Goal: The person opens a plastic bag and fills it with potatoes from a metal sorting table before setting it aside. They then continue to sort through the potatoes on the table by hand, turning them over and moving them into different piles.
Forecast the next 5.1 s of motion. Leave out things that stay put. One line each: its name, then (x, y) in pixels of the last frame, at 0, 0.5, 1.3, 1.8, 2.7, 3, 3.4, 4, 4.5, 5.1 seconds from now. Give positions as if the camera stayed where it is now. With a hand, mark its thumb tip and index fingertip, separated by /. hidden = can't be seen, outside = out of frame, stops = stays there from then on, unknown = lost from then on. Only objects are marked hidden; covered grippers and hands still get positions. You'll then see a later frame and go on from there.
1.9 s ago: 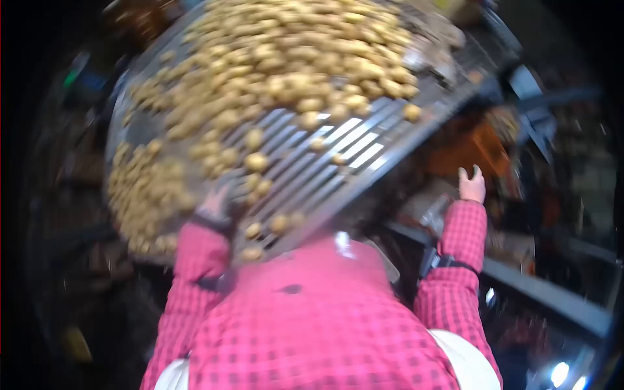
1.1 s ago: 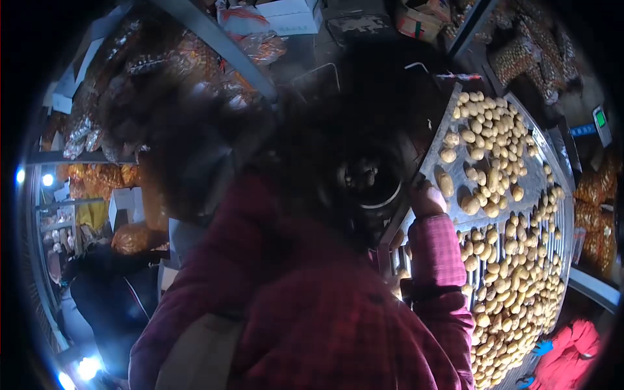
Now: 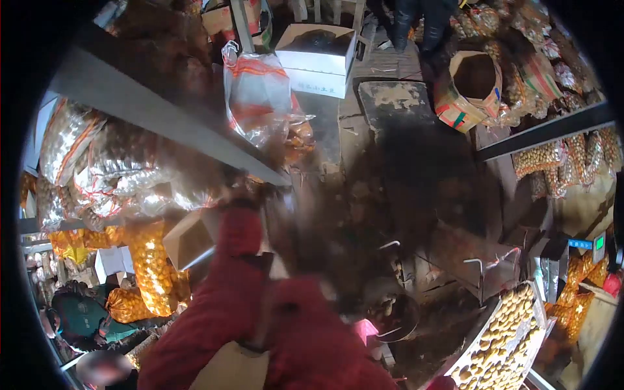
clear plastic bag with orange print: (291, 138) (291, 138) (256, 91) (425, 116) (487, 244) (452, 209) (418, 188) (432, 222) (466, 154) (441, 196)
left hand: (234, 169)/(234, 167) (156, 140)/(140, 139) (174, 134)/(153, 130) (210, 123)/(190, 113) (353, 140)/(336, 124) (338, 121)/(336, 115) (429, 142)/(439, 148) (417, 161)/(425, 146) (397, 100)/(398, 92) (429, 106)/(435, 100)
right hand: (419, 347)/(425, 346) (323, 162)/(327, 161) (283, 76)/(282, 76) (550, 124)/(544, 118) (539, 323)/(549, 320) (544, 291)/(550, 283) (409, 220)/(420, 199) (490, 253)/(496, 250) (480, 260)/(485, 256) (489, 271)/(495, 263)

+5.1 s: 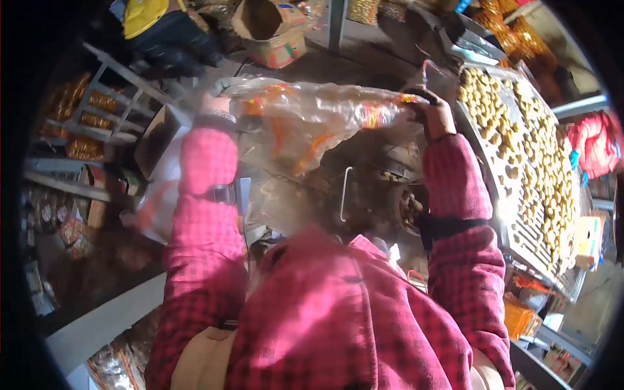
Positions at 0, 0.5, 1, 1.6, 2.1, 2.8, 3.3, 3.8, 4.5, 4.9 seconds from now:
clear plastic bag with orange print: (317, 115) (393, 190) (390, 212) (376, 201) (408, 209) (374, 203) (368, 196) (368, 195) (371, 193) (355, 185)
left hand: (239, 89)/(238, 80) (355, 140)/(370, 129) (379, 172)/(376, 165) (375, 159)/(373, 157) (416, 166)/(416, 164) (370, 166)/(371, 163) (336, 159)/(338, 156) (350, 162)/(349, 159) (356, 163)/(356, 162) (333, 152)/(330, 148)
right hand: (412, 102)/(410, 93) (432, 222)/(434, 218) (407, 249)/(412, 242) (383, 250)/(386, 251) (409, 257)/(412, 252) (375, 234)/(375, 231) (345, 213)/(341, 208) (343, 212)/(345, 210) (341, 211)/(339, 217) (339, 213)/(340, 212)

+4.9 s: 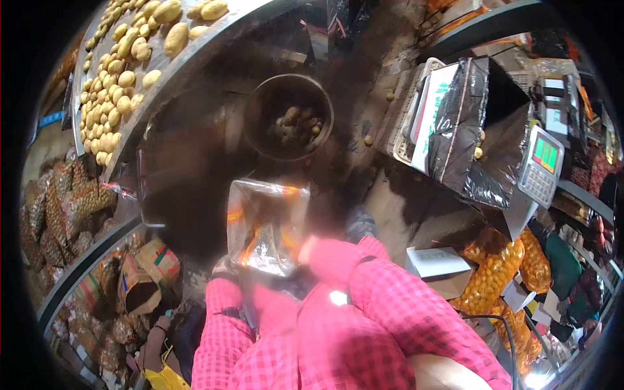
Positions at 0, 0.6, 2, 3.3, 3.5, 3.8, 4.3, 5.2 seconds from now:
clear plastic bag with orange print: (266, 227) (277, 215) hidden hidden hidden hidden hidden hidden
left hand: (234, 258)/(232, 256) (233, 243)/(229, 243) (178, 37)/(164, 32) outside outside outside outside outside
right hand: (297, 260)/(296, 254) (373, 169)/(375, 169) outside unknown

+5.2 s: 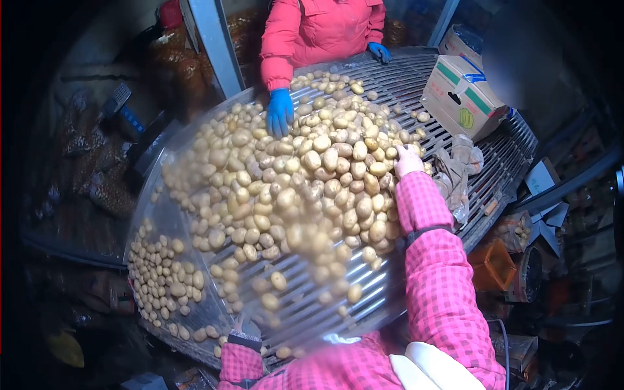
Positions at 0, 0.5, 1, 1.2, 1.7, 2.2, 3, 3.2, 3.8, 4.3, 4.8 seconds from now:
knotted bundle of cloth and plastic: (456, 175) (456, 175) (456, 175) (456, 175) (456, 175) (456, 175) (456, 175) (456, 175) (364, 117) (270, 159) (236, 295)
left hand: (256, 308)/(261, 303) (245, 286)/(250, 282) (247, 289)/(250, 279) (249, 289)/(255, 279) (221, 333)/(228, 319) (201, 371)/(198, 369) (224, 284)/(205, 276) (225, 286)/(206, 277) (225, 283)/(208, 271) (227, 287)/(210, 275) (232, 294)/(216, 280)
right hand: (395, 162)/(397, 147) (376, 126)/(388, 127) (390, 129)/(393, 126) (380, 125)/(380, 122) (239, 327)/(207, 310) (302, 293)/(292, 276) (336, 273)/(335, 265) (430, 193)/(436, 184) (400, 138)/(391, 119) (282, 162)/(291, 155) (271, 293)/(263, 286)

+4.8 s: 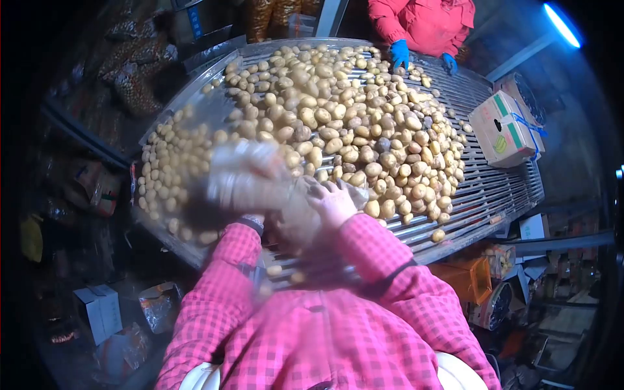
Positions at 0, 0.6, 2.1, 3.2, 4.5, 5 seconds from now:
knotted bundle of cloth and plastic: (288, 195) (347, 206) (344, 226) stops
handful of dark brown potatoes: hidden hidden (281, 200) (297, 173) (316, 200) (217, 230)
left hand: (263, 202)/(253, 183) (251, 208)/(245, 188) (273, 178)/(290, 175) (291, 153)/(306, 157) (321, 189)/(323, 167) (309, 169)/(322, 175)
right hand: (320, 207)/(312, 197) (396, 190)/(391, 176) (389, 134)/(389, 122) (396, 164)/(395, 151) (373, 156)/(374, 147) (351, 165)/(354, 151)

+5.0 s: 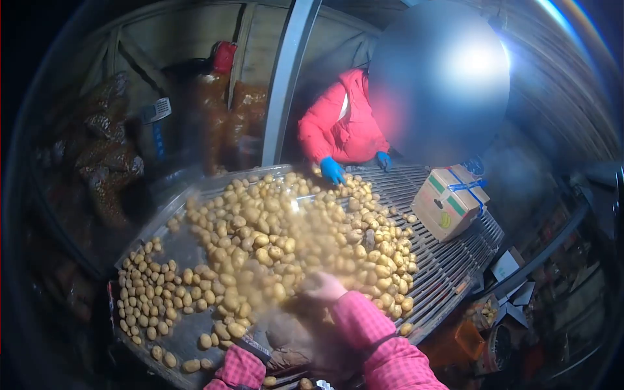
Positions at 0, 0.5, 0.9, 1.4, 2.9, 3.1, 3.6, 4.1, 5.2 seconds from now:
knotted bundle of cloth and plastic: (312, 343) (312, 343) (312, 343) (293, 319) (276, 334) (288, 348) (343, 271) (318, 326) (382, 277)
handful of dark brown potatoes: (201, 363) (132, 377) hidden hidden hidden hidden hidden hidden hidden
left hand: (271, 307)/(283, 310) (127, 373)/(134, 364) outside (160, 364)/(140, 361) (189, 363)/(172, 348) (190, 367)/(175, 350) (188, 365)/(176, 351) (189, 364)/(178, 352) (176, 366)/(161, 356)
right hand: (306, 297)/(307, 283) (319, 335)/(309, 313) (321, 343)/(309, 316) (285, 331)/(271, 315) (251, 357)/(233, 344) (281, 361)/(262, 349) (331, 282)/(336, 267) (305, 352)/(298, 330) (377, 268)/(379, 256)

